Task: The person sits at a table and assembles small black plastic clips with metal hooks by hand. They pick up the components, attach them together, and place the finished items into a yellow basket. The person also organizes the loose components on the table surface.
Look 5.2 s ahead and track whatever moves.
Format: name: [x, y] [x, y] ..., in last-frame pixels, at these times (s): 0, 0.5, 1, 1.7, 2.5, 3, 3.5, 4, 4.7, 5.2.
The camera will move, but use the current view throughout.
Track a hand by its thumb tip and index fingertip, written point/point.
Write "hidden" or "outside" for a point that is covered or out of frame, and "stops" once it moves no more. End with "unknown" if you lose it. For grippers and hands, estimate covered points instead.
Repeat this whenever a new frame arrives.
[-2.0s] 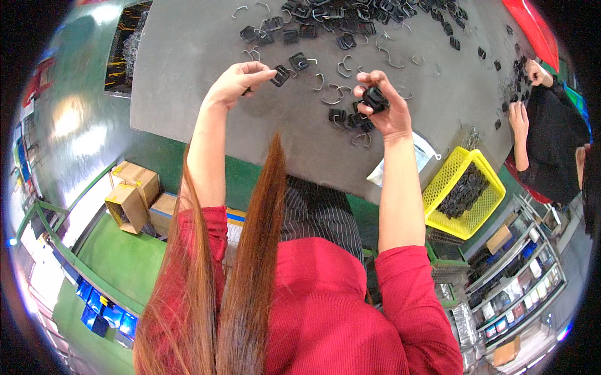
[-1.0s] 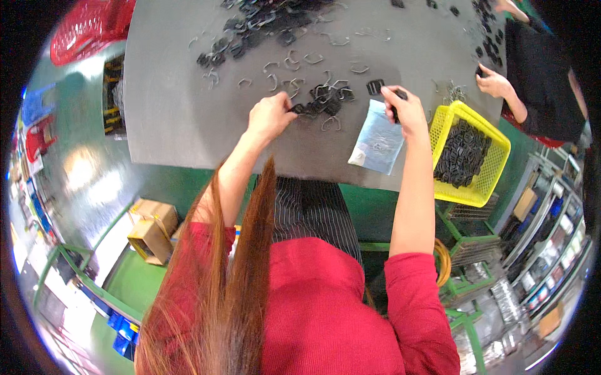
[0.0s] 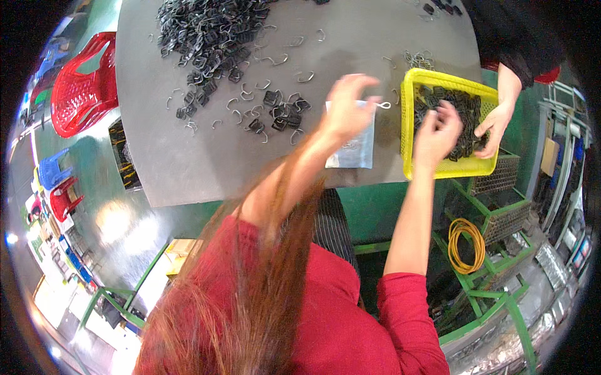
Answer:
bunch of black plastic clips: hidden [299, 81] [313, 89] [291, 98] [293, 127] [444, 123] hidden hidden hidden hidden
bunch of black plastic clips: hidden hidden [266, 111] [244, 81] [246, 125] [402, 95] hidden hidden hidden hidden
bunch of black plastic clips: hidden hidden hidden hidden hidden hidden hidden hidden [273, 80] [284, 74]
left hand: [376, 102]/[373, 84] [260, 93]/[257, 92] [267, 103]/[265, 101] [240, 81]/[240, 81] [247, 122]/[248, 123] [405, 105]/[400, 97] [306, 140]/[307, 119] [192, 106]/[179, 99] [222, 80]/[227, 79] [238, 82]/[230, 73]
right hand: [427, 114]/[439, 106] [302, 89]/[302, 76] [312, 93]/[317, 81] [289, 107]/[296, 97] [293, 129]/[299, 126] [438, 112]/[442, 113] [317, 80]/[324, 58] [249, 98]/[241, 81] [270, 83]/[275, 79] [279, 81]/[284, 79]

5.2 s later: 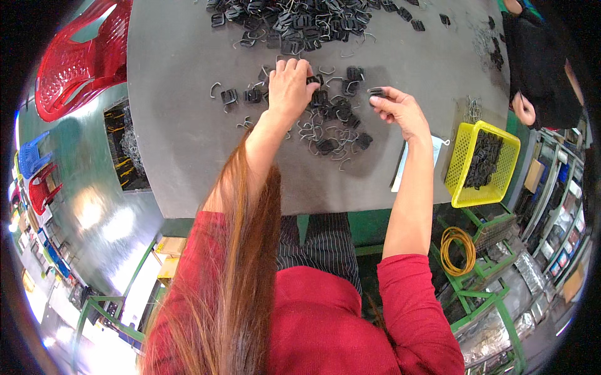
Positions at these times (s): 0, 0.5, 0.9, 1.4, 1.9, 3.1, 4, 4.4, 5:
bunch of black plastic clips: [377, 93] [350, 72] [371, 83] [364, 98] [365, 109] [273, 81] [413, 147] [493, 175] hidden
bunch of black plastic clips: [313, 82] [303, 86] [272, 106] [286, 85] [259, 104] [200, 120] [305, 109] [488, 160] hidden
left hand: [316, 84]/[308, 71] [320, 81]/[311, 83] [280, 94]/[280, 91] [293, 85]/[283, 80] [268, 86]/[267, 84] [197, 104]/[207, 102] [319, 112]/[309, 104] [489, 167]/[481, 144] [356, 103]/[352, 98]
right hand: [373, 100]/[373, 97] [349, 76]/[359, 64] [371, 82]/[376, 83] [360, 84]/[362, 87] [356, 94]/[352, 89] [269, 84]/[283, 63] [408, 134]/[410, 140] [490, 166]/[494, 166] [372, 124]/[377, 116]

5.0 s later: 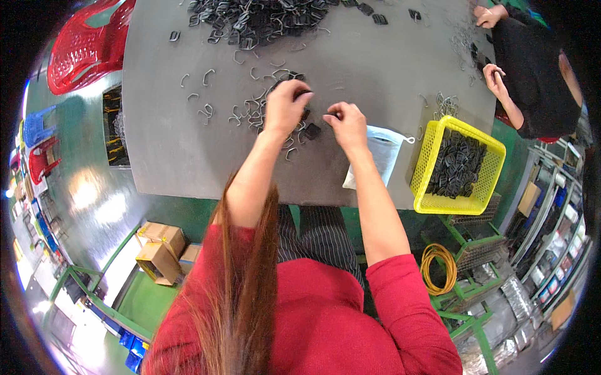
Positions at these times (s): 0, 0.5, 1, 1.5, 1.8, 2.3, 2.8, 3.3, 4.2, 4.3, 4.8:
bunch of black plastic clips: [335, 114] [323, 91] [302, 77] [298, 94] [316, 95] [346, 124] [317, 114] [311, 134] hidden hidden hidden
bunch of black plastic clips: [300, 94] [265, 81] [244, 104] [264, 101] [235, 110] [271, 133] [242, 123] [274, 105] hidden hidden hidden
bunch of metal hooks: hidden hidden hidden hidden [278, 112] [278, 112] [278, 112] [278, 112] [267, 108] [269, 104] [215, 99]
left hand: [308, 96]/[305, 91] [274, 84]/[265, 83] [254, 85]/[255, 88] [261, 102]/[256, 103] [240, 93]/[247, 95] [276, 132]/[265, 126] [250, 106]/[252, 107] [278, 109]/[271, 105] [322, 157]/[318, 130] [315, 141]/[301, 114] [192, 88]/[172, 84]
right hand: [327, 118]/[334, 111] [309, 77]/[316, 81] [300, 83]/[305, 80] [303, 89]/[309, 89] [313, 92]/[321, 91] [347, 112]/[344, 111] [315, 123]/[320, 120] [314, 139]/[323, 134] [367, 78]/[383, 65] [343, 75]/[360, 60] [224, 99]/[222, 78]

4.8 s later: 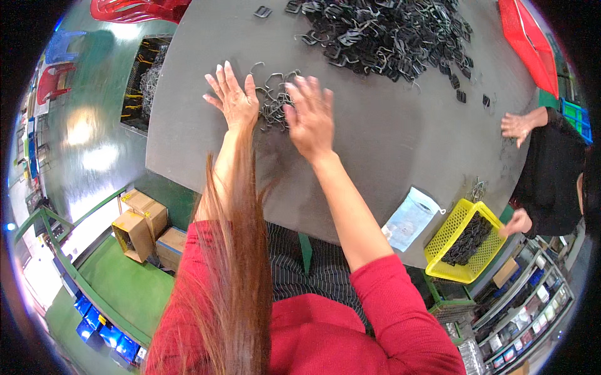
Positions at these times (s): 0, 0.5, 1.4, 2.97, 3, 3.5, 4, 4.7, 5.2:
bunch of black plastic clips: hidden hidden hidden hidden hidden [403, 148] [391, 147] [367, 118] [384, 131]
bunch of black plastic clips: hidden hidden hidden [331, 92] [334, 95] [384, 132] [381, 97] [344, 95] [306, 83]
left hand: [256, 80]/[234, 64] [225, 121]/[223, 102] [175, 88]/[173, 70] [326, 97]/[330, 86] [336, 103]/[340, 92] [381, 133]/[385, 124] [386, 111]/[379, 94] [347, 100]/[340, 81] [313, 82]/[313, 90]
right hand: [293, 109]/[300, 85] [268, 90]/[289, 72] [194, 35]/[199, 21] [406, 171]/[416, 161] [407, 172]/[416, 163] [396, 149]/[401, 145] [395, 152]/[401, 148] [356, 119]/[376, 120] [386, 136]/[387, 135]

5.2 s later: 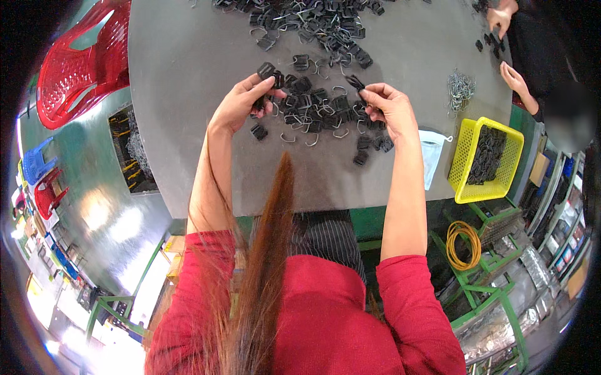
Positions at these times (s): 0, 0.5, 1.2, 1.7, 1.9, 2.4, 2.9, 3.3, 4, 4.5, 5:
bunch of black plastic clips: [360, 89] [374, 77] [347, 76] [336, 70] [297, 50] [305, 75] [302, 75] [262, 77] [275, 87] [473, 146] hidden
bunch of black plastic clips: [268, 82] [289, 70] [305, 65] [305, 72] [263, 89] [267, 48] [203, 114] [215, 107] [245, 112] [447, 136] hidden
left hand: [273, 79]/[277, 84] [294, 73]/[283, 64] [311, 72]/[294, 57] [310, 80]/[299, 67] [276, 83]/[277, 81] [269, 54]/[256, 54] [205, 105]/[214, 103] [226, 99]/[215, 104] [255, 110]/[244, 108] [450, 147]/[443, 136] [429, 121]/[432, 106]
right hand: [363, 93]/[364, 92] [365, 77]/[380, 74] [330, 81]/[344, 79] [321, 53]/[322, 57] [292, 55]/[312, 44] [290, 82]/[296, 77] [279, 79]/[284, 84] [253, 85]/[263, 76] [277, 89]/[279, 81] [469, 144]/[469, 136] [473, 134]/[478, 128]

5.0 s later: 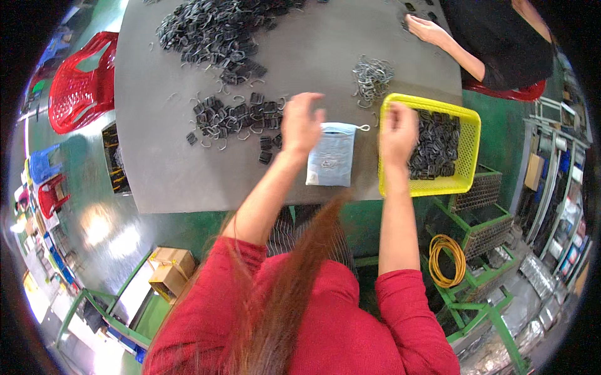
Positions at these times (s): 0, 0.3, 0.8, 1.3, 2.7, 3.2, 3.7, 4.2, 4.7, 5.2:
bunch of black plastic clips: hidden [279, 117] [289, 125] [311, 128] [280, 105] [272, 121] [315, 109] [425, 145] hidden hidden
bunch of black plastic clips: hidden [267, 104] [233, 122] [244, 98] [242, 104] [237, 127] [269, 139] [394, 136] hidden hidden
left hand: [323, 113]/[321, 97] [270, 107]/[267, 98] [243, 96]/[243, 106] [252, 97]/[241, 89] [246, 107]/[239, 107] [247, 121]/[246, 122] [274, 143]/[261, 140] [396, 144]/[384, 130] [216, 112]/[207, 104] [196, 107]/[191, 107]
right hand: [387, 118]/[391, 109] [278, 126]/[288, 114] [289, 128]/[289, 121] [294, 127]/[301, 128] [269, 100]/[274, 101] [273, 124]/[281, 120] [310, 109]/[312, 114] [419, 136]/[419, 138] [269, 125]/[268, 116] [239, 96]/[244, 96]

